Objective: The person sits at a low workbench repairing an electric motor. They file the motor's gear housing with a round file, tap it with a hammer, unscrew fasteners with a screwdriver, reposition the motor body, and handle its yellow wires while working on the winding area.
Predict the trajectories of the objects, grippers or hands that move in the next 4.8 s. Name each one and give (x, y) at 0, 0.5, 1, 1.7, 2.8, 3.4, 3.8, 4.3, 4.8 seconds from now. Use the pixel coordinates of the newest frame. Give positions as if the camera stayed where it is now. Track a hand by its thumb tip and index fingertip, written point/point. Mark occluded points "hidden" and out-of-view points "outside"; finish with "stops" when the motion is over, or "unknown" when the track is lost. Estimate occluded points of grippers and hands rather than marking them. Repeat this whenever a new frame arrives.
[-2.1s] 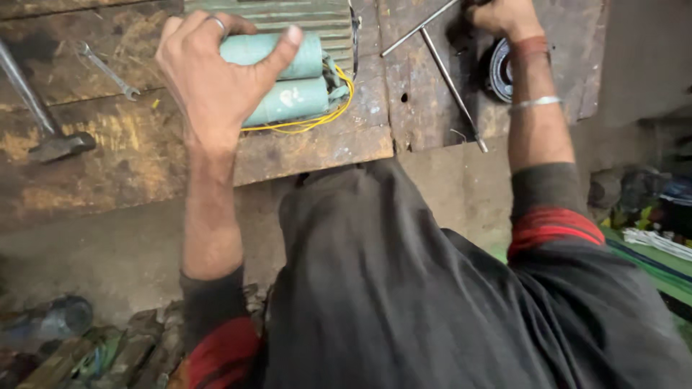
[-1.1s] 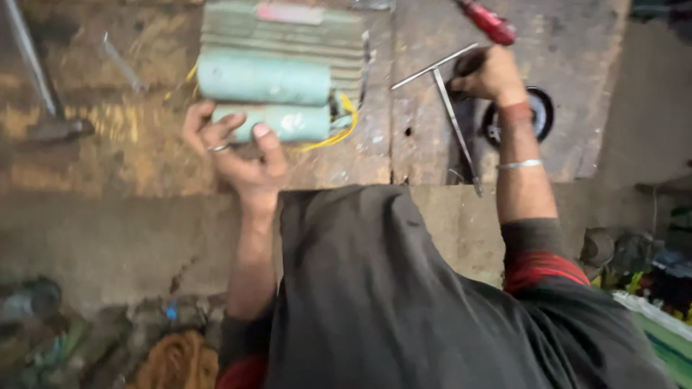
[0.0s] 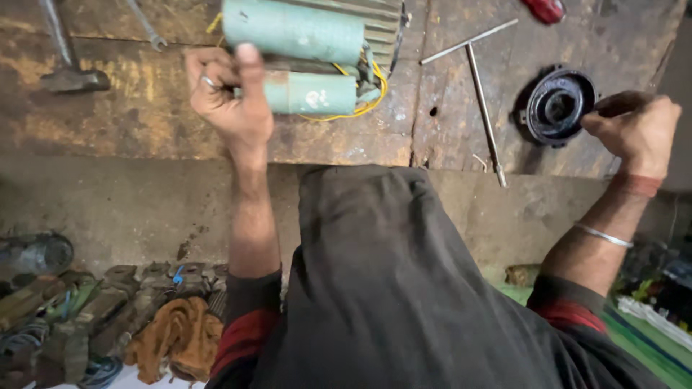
green electric motor with capacitors and yellow wires: (314, 45) (312, 51) (291, 48) (300, 29) (356, 57) (354, 28) (355, 17) outside (328, 61)
left hand: (248, 49)/(244, 83) (265, 110)/(251, 122) (276, 130)/(212, 76) (262, 100)/(225, 12) (337, 102)/(257, 38) (337, 101)/(280, 45) (299, 26)/(287, 20) outside (356, 136)/(330, 103)
right hand: (589, 118)/(600, 110) (595, 122)/(598, 116) (592, 126)/(598, 123) (558, 95)/(566, 87) (401, 74)/outside (417, 32)/outside outside outside (380, 11)/(374, 7)

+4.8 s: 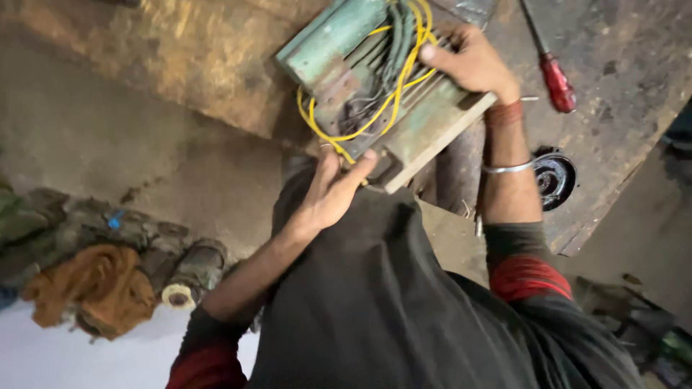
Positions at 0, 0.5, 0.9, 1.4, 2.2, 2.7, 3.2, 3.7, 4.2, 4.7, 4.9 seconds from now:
green electric motor with capacitors and yellow wires: (387, 86) (352, 103) stops
red-handled screwdriver: (546, 58) (546, 58) (553, 53) (593, 59) (526, 44) outside (367, 10) (336, 28) (348, 30) (359, 24) (358, 34)
left hand: (367, 153)/(352, 113) (337, 158)/(311, 116) (360, 160)/(357, 142) (392, 149)/(367, 107) (362, 118)/(340, 50) (364, 117)/(342, 58) (389, 127)/(342, 65) (351, 61)/(336, 51) (354, 59)/(351, 42) (343, 83)/(343, 61) (345, 84)/(340, 64)
right hand: (424, 49)/(417, 42) (541, 48)/(554, 36) (557, 77)/(570, 58) outside/(682, 40) (691, 68)/(550, 43) outside/(484, 5) unknown

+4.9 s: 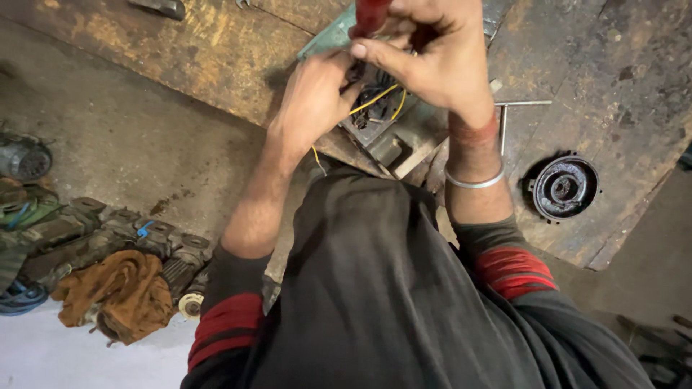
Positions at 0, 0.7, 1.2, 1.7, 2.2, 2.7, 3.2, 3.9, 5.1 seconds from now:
red-handled screwdriver: (369, 22) (370, 15) (419, 13) (567, 25) (569, 53) (541, 72) (505, 63) (375, 20) (474, 32)
left hand: (360, 83)/(356, 64) (360, 81)/(352, 69) (354, 84)/(359, 68) (363, 87)/(356, 81) (368, 83)/(351, 69) (342, 86)/(345, 78) (309, 83)/(319, 67) (314, 138)/(322, 127) (361, 104)/(351, 79)
right hand: (362, 45)/(369, 24) (355, 40)/(363, 19) (414, 29)/(416, 10) (522, 32)/outside (511, 50)/(560, 8) (482, 66)/(526, 27) (440, 80)/(463, 41) (365, 50)/outside (569, 48)/outside

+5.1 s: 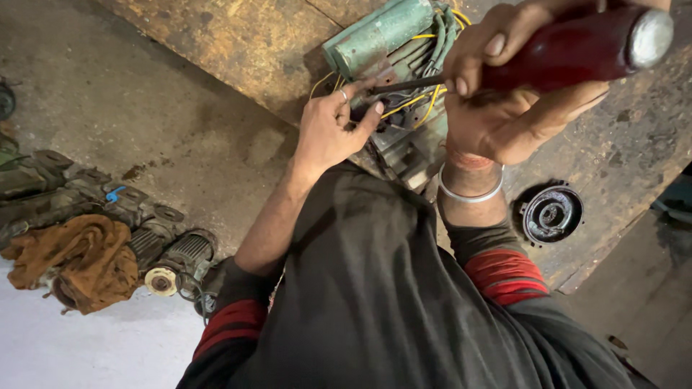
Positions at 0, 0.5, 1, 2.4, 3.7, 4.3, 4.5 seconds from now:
red-handled screwdriver: (519, 67) (464, 39) hidden (407, 32) (383, 38) (407, 22) (389, 18)
left hand: (377, 108)/(371, 80) (376, 108)/(367, 80) (383, 121)/(360, 83) (371, 100)/(366, 70) (366, 102)/(357, 78) (373, 91)/(359, 77) (373, 89)/(367, 84)
right hand: (609, 102)/outside (556, 36)/(488, 0) outside (462, 14)/(399, 16) (388, 24)/(378, 14) outside/(387, 39) (435, 12)/(381, 8)

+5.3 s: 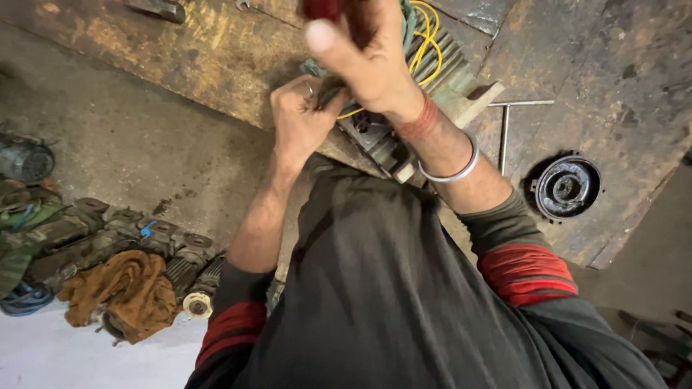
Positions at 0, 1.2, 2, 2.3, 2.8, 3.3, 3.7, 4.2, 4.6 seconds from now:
red-handled screwdriver: (322, 13) (322, 13) (292, 6) (329, 34) (340, 31) (358, 34) (371, 32) (359, 28) (419, 15)
left hand: (346, 87)/(338, 82) (348, 104)/(334, 105) (345, 108)/(332, 100) (324, 96)/(318, 102) (325, 80)/(325, 74) (333, 87)/(325, 73) (335, 88)/(324, 82) (336, 95)/(324, 81) (342, 104)/(337, 92)
right hand: (311, 25)/(318, 12) (333, 66)/(335, 38) (332, 72)/(323, 36) (327, 68)/(329, 38) (338, 65)/(333, 44) (349, 69)/(341, 44) (350, 67)/(348, 45) (355, 59)/(349, 36) (405, 35)/(411, 6)

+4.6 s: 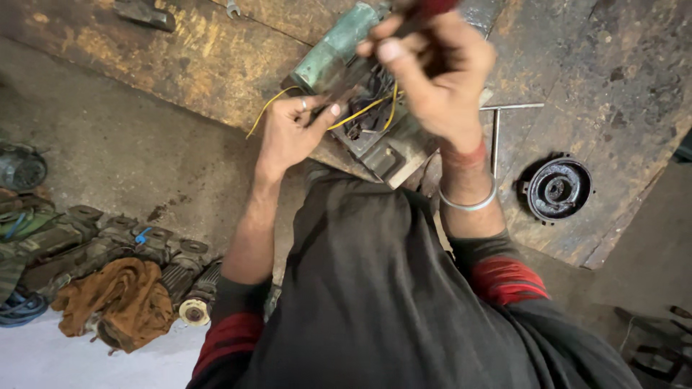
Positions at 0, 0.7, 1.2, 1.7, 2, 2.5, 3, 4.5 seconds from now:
red-handled screwdriver: (405, 24) (535, 96) (467, 93) (464, 127) (464, 127) (464, 127) (464, 127) hidden
left hand: (333, 110)/(328, 98) (329, 104)/(321, 97) (298, 102)/(310, 123) (453, 244)/(461, 228) (459, 232)/(488, 221) (348, 204)/(348, 195) (258, 171)/(255, 160) outside
right hand: (392, 43)/(398, 15) (511, 127)/(506, 137) (453, 142)/(467, 125) (443, 219)/(447, 200) (472, 198)/(462, 199) (542, 188)/(545, 184) (548, 133)/(551, 133) outside

